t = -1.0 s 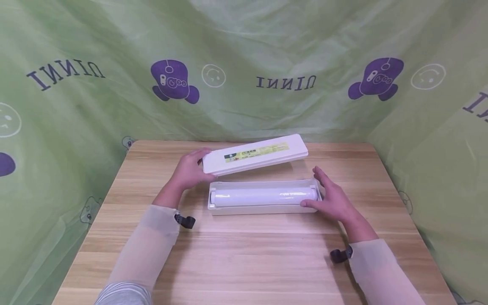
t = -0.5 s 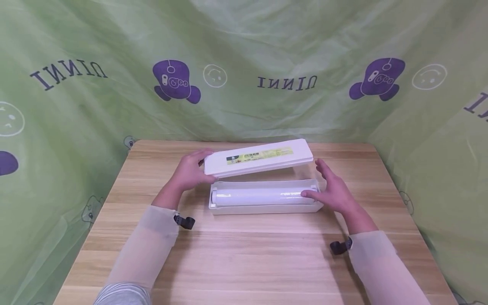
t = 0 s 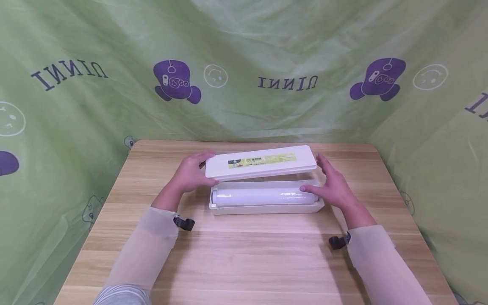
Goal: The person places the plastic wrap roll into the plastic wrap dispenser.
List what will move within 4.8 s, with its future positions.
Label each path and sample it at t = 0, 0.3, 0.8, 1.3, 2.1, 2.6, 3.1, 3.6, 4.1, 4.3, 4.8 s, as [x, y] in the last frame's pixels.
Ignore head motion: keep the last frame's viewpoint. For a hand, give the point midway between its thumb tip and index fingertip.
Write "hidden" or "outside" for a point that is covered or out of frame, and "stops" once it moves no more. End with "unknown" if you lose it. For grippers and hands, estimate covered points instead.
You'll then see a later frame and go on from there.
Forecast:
white dispenser lid with yellow-green label: [262, 162] [263, 165] [265, 170] [266, 172] [268, 175] [268, 178] [268, 180] [269, 183] [268, 187] stops
left hand: [216, 169] [217, 171] [218, 173] [219, 174] [220, 177] [219, 180] [220, 183] [220, 186] [220, 190] stops

